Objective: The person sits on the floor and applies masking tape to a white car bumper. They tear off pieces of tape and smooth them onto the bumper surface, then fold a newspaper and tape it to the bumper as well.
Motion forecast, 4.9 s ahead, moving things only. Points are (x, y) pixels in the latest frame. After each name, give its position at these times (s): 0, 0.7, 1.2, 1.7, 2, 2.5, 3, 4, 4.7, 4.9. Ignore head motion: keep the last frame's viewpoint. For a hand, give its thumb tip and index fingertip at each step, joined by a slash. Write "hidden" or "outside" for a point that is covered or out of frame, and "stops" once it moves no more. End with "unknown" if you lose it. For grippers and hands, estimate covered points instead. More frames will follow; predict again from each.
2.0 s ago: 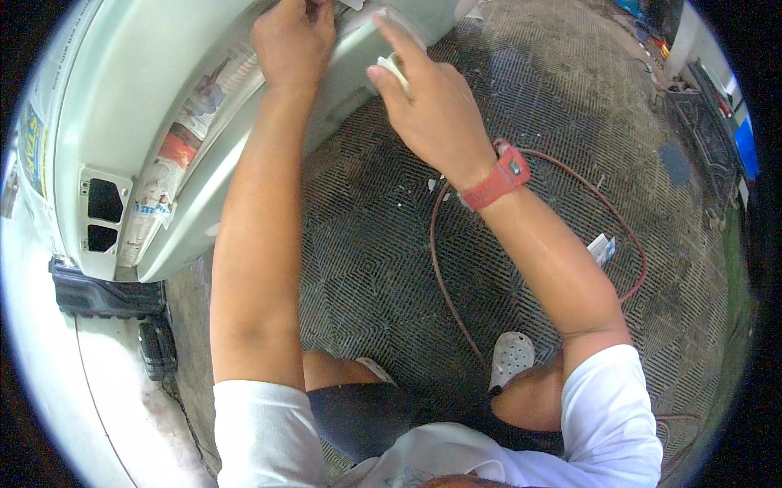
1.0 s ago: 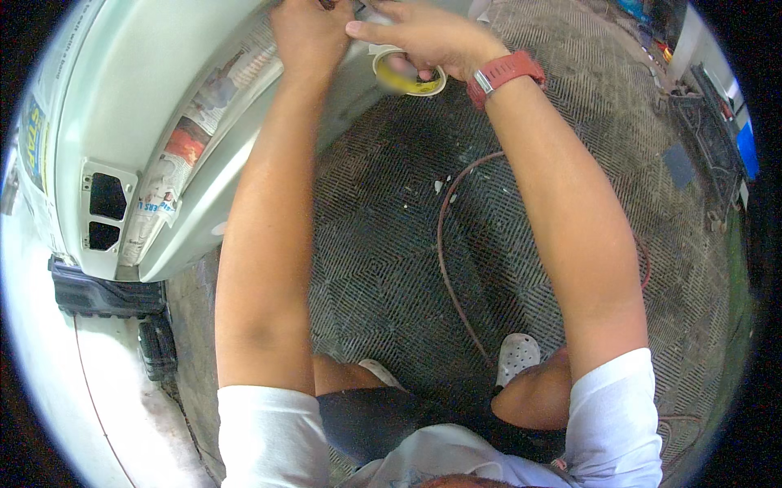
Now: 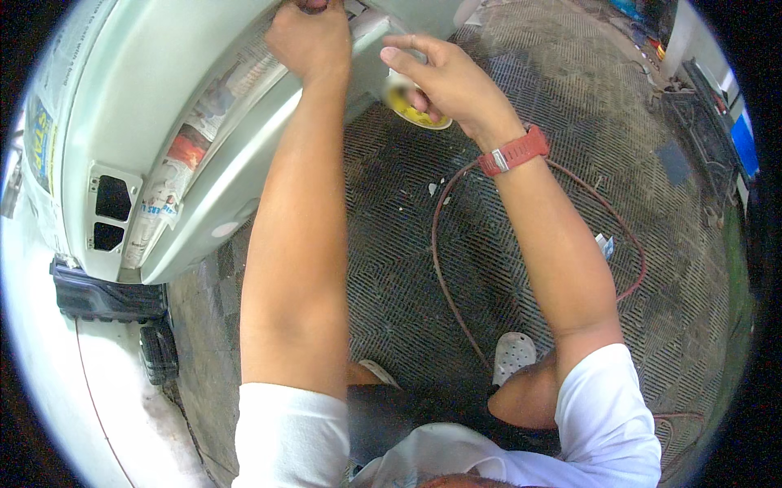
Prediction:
roll of masking tape: (418, 102) (426, 103) (420, 102) (423, 103) (422, 105) (416, 106) (379, 88) (426, 22) (433, 2) outside
left hand: (329, 3)/(316, 7) (349, 33)/(347, 18) (342, 20)/(350, 11) (349, 20)/(353, 11) (349, 26)/(357, 26) (352, 26)/(360, 14) (359, 80)/(354, 78) (298, 31)/(277, 10) (307, 57)/(317, 36) (323, 56)/(321, 45)
right hand: (378, 53)/(382, 45) (393, 55)/(395, 61) (391, 59)/(392, 67) (396, 62)/(395, 69) (396, 63)/(391, 69) (389, 66)/(387, 71) (375, 107)/(375, 56) (366, 28)/(381, 30) (354, 3)/outside (367, 21)/(373, 18)

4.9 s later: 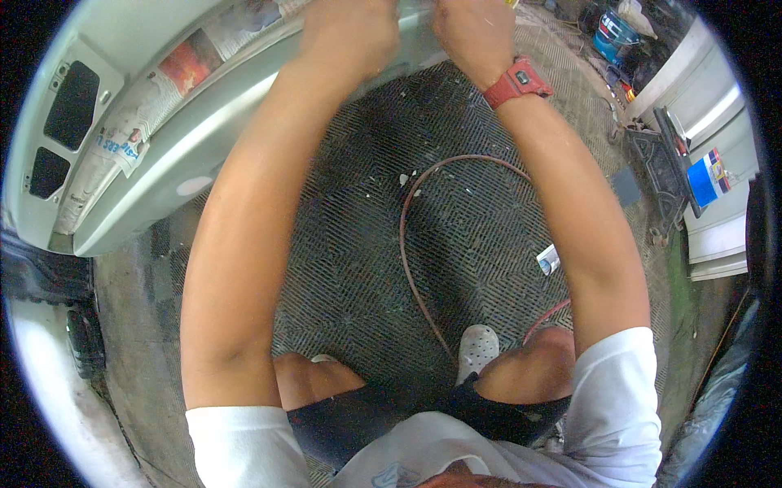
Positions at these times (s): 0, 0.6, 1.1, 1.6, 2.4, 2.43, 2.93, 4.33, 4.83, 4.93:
roll of masking tape: (511, 4) hidden hidden hidden hidden hidden (513, 67) (430, 66) (453, 50) (459, 64)
short piece of masking tape: hidden hidden hidden hidden hidden hidden hidden hidden (392, 5) outside
left hand: (387, 11)/(382, 1) (409, 18)/(391, 10) (400, 16)/(386, 15) (399, 15)/(386, 13) (412, 10)/(403, 3) (411, 8)/(402, 1) (406, 16)/(396, 3) (421, 62)/(407, 55) outside outside
right hand: outside (436, 8)/(442, 9) (430, 11)/(438, 12) (435, 10)/(443, 11) (432, 7)/(438, 5) (431, 5)/(437, 3) (454, 66)/(455, 44) (419, 75)/(438, 29) (421, 62)/(420, 64) (428, 72)/(428, 69)

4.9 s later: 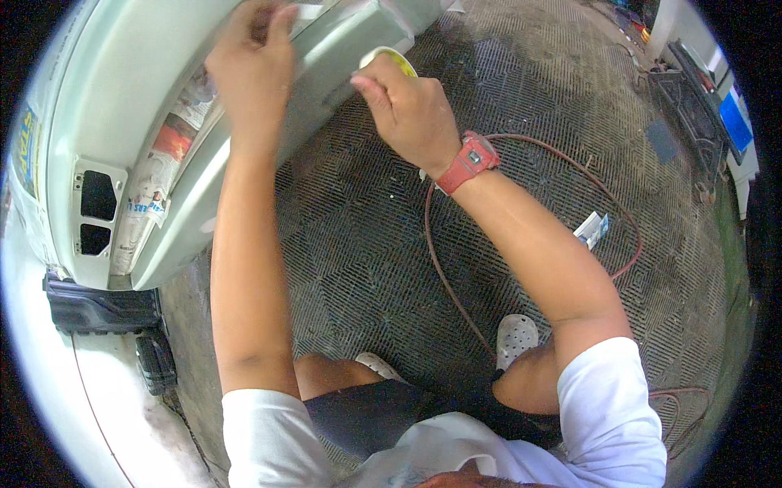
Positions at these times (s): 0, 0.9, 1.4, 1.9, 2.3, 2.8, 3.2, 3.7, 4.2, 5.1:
roll of masking tape: (389, 62) (423, 78) (423, 79) (427, 80) (426, 81) (423, 79) (424, 77) (431, 77) (336, 104) (311, 102)
left hand: (288, 10)/(280, 10) (324, 7)/outside (329, 4)/outside (329, 6)/outside (328, 11)/outside (329, 13)/outside (316, 19)/outside (323, 20)/outside (319, 99)/(314, 97) (241, 187)/(238, 173)
right hand: (355, 84)/(362, 78) (401, 62)/(405, 61) (404, 65)/(406, 63) (407, 66)/(411, 64) (406, 65)/(411, 65) (403, 66)/(407, 64) (405, 62)/(409, 61) (412, 62)/(415, 60) (336, 111)/(318, 50) (269, 149)/(276, 110)

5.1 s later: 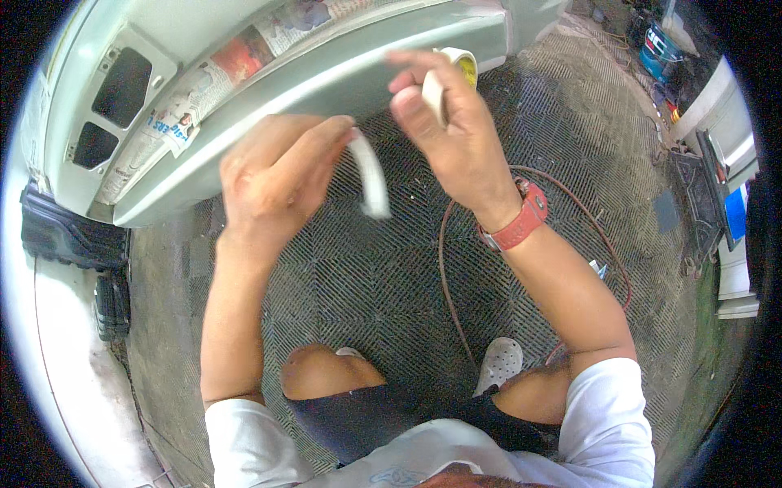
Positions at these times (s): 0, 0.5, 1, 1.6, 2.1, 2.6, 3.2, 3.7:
roll of masking tape: (450, 78) (470, 67) (406, 24) (409, 47) (423, 48) (430, 51) (443, 45) (408, 61)
long strip of masking tape: (370, 173) (343, 105) (317, 74) (315, 111) (333, 106) (343, 101) (354, 94) (343, 108)
newspaper sheet: (198, 94) (198, 94) (198, 94) (182, 135) (170, 143) (129, 169) (125, 166) (121, 187)
left hand: (326, 135)/(335, 116) (285, 121)/(281, 121) (187, 143)/(183, 146) (181, 134)/(171, 137) (173, 137)/(156, 126) (170, 129)/(150, 114) (178, 137)/(153, 148) (154, 125)/(158, 131)
right hand: (390, 104)/(398, 69) (405, 93)/(407, 85) (340, 61)/(333, 45) (348, 64)/(344, 56) (362, 63)/(358, 52) (371, 64)/(368, 55) (384, 59)/(380, 50) (356, 75)/(356, 63)

